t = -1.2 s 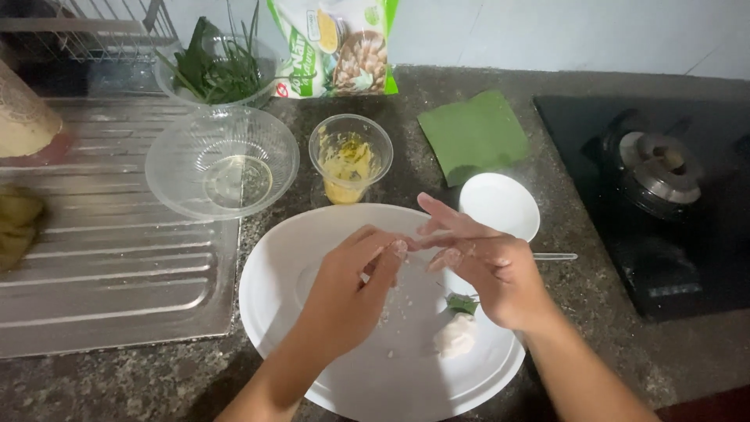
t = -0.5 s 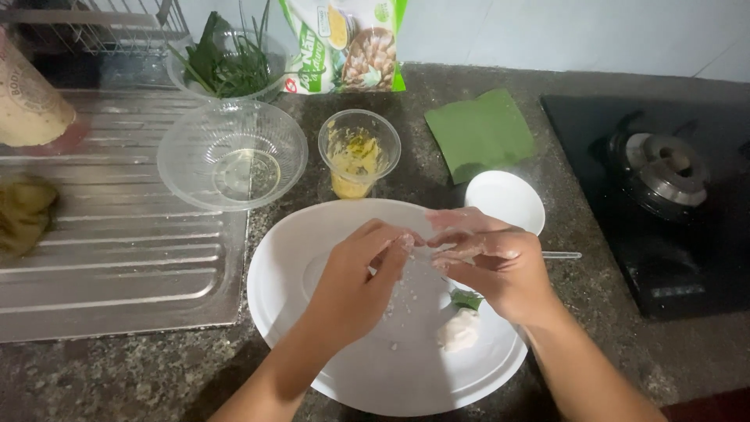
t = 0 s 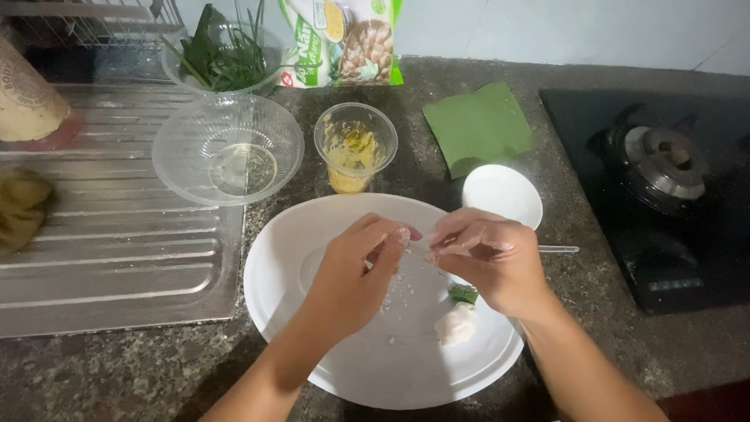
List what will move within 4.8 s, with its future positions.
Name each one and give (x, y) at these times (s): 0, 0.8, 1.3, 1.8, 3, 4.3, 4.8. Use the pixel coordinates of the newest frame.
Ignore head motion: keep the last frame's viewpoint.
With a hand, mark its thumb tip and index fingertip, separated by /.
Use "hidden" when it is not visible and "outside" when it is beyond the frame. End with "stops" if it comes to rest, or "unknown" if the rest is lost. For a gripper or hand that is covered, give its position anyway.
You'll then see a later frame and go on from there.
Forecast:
left hand: (400, 232)/(414, 236) (409, 236)/(420, 241) (414, 245)/(434, 251) (398, 229)/(415, 259) (399, 230)/(406, 222) (394, 228)/(403, 222) (388, 228)/(404, 216)
right hand: (433, 261)/(443, 261) (433, 241)/(419, 238) (425, 261)/(434, 261) (442, 229)/(419, 251) (467, 211)/(453, 259) (443, 231)/(414, 247) (428, 242)/(423, 248)

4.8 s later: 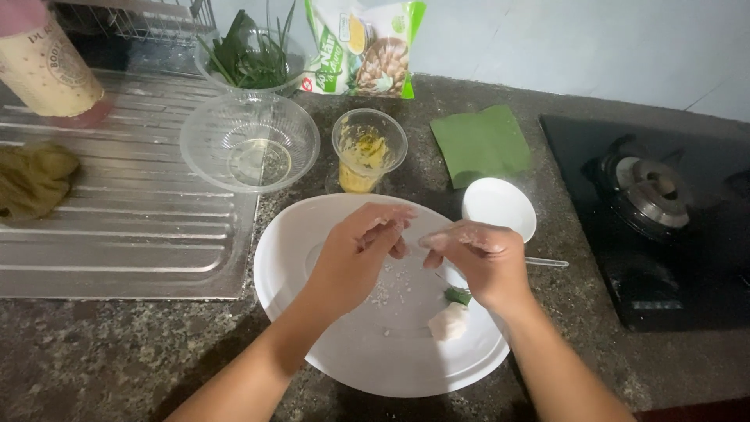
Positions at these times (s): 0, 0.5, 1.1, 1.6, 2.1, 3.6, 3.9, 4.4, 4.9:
left hand: (396, 223)/(412, 215) (388, 222)/(404, 216) (384, 217)/(397, 212) (384, 218)/(398, 213) (402, 228)/(415, 224) (408, 231)/(421, 228) (426, 245)/(428, 242) (426, 244)/(433, 257) (419, 236)/(433, 262)
right hand: (432, 240)/(427, 244) (457, 228)/(414, 227) (448, 243)/(445, 290) (439, 242)/(409, 241) (438, 252)/(440, 252) (430, 251)/(425, 246) (432, 247)/(435, 245) (431, 249)/(431, 246) (434, 245)/(449, 257)

